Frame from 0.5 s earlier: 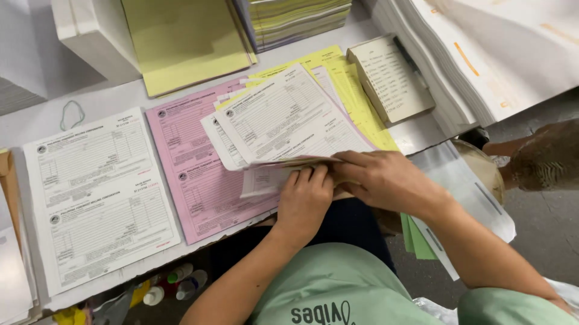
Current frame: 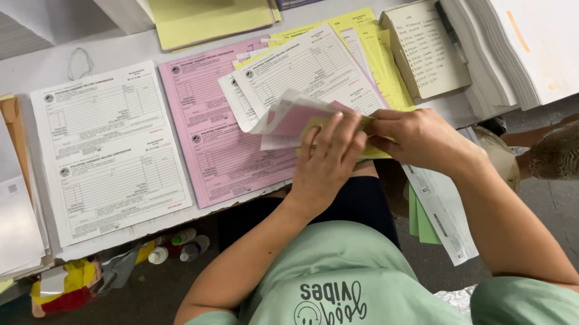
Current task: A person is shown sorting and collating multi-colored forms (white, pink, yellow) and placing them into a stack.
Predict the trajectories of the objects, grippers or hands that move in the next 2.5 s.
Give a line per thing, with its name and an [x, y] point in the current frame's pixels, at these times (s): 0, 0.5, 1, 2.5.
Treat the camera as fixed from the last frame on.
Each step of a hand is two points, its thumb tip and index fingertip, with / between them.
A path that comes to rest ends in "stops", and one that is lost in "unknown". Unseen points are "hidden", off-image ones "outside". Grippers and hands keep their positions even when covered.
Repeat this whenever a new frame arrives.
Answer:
bundle of white, pink and yellow forms: [303, 95] [283, 63] [276, 118] [287, 123]
left hand: [350, 151]/[354, 134] [332, 133]/[308, 101] [217, 141]/[170, 111] [221, 207]/[190, 185]
right hand: [371, 143]/[370, 132] [410, 66]/[349, 27] [362, 101]/[364, 77] [343, 184]/[355, 159]

